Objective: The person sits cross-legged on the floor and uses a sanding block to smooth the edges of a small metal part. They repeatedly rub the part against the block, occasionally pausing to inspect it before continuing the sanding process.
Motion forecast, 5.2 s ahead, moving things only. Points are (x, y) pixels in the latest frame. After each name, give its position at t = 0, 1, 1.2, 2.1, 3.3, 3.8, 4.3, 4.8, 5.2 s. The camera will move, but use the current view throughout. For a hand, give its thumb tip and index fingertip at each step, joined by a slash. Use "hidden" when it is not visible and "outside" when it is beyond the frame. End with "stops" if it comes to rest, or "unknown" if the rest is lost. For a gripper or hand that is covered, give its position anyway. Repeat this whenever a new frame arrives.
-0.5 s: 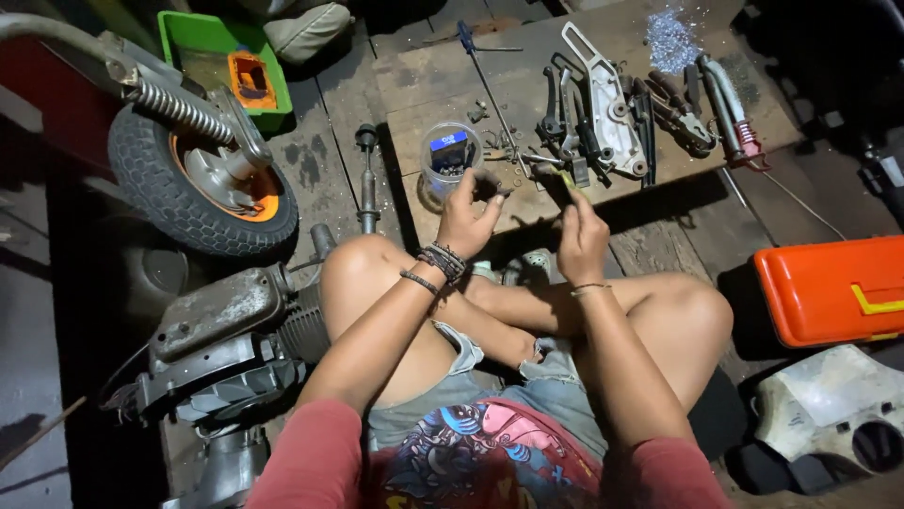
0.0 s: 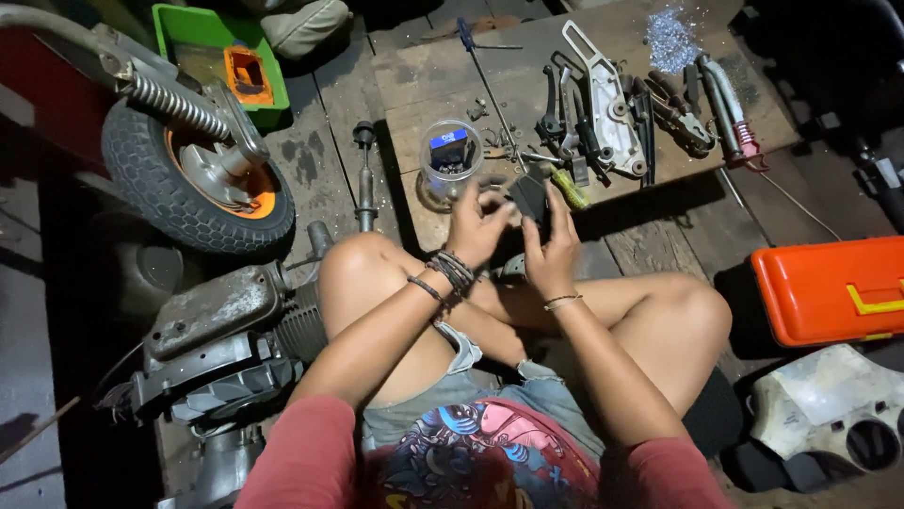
dark sanding block: (528, 195) (532, 196) (532, 195) (528, 199) (542, 192) (559, 184) (536, 202) (539, 194) (550, 185)
left hand: (509, 204)/(499, 178) (513, 211)/(513, 203) (517, 213)/(516, 203) (508, 206)/(507, 201) (501, 199)/(499, 197) (505, 201)/(499, 194) (506, 202)/(502, 192) (510, 210)/(510, 189) (510, 207)/(509, 199)
right hand: (526, 219)/(546, 185) (530, 221)/(553, 186) (529, 221)/(554, 185) (524, 224)/(549, 191) (549, 218)/(556, 195) (563, 205)/(585, 185) (540, 219)/(546, 205) (549, 210)/(552, 199) (563, 207)/(553, 198)

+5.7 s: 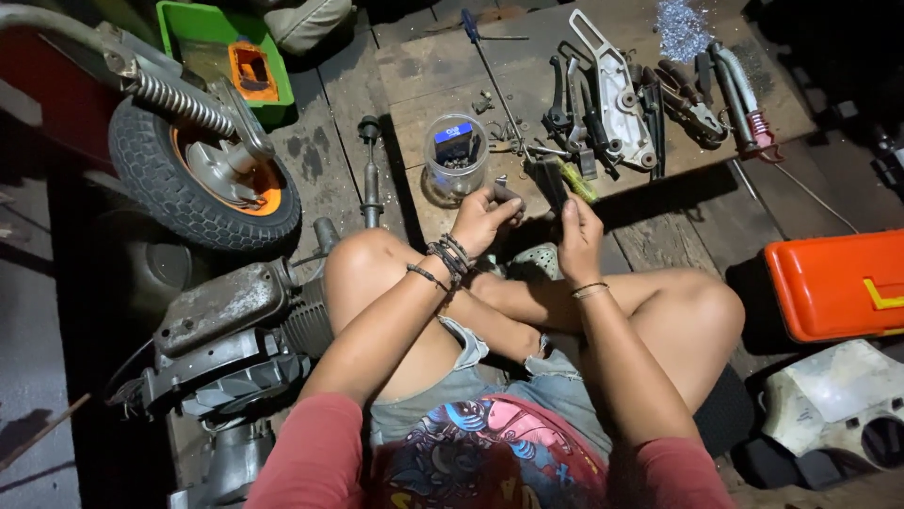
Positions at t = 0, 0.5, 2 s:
right hand: (573, 205)/(554, 194) (548, 214)/(548, 199) (552, 218)/(557, 204)

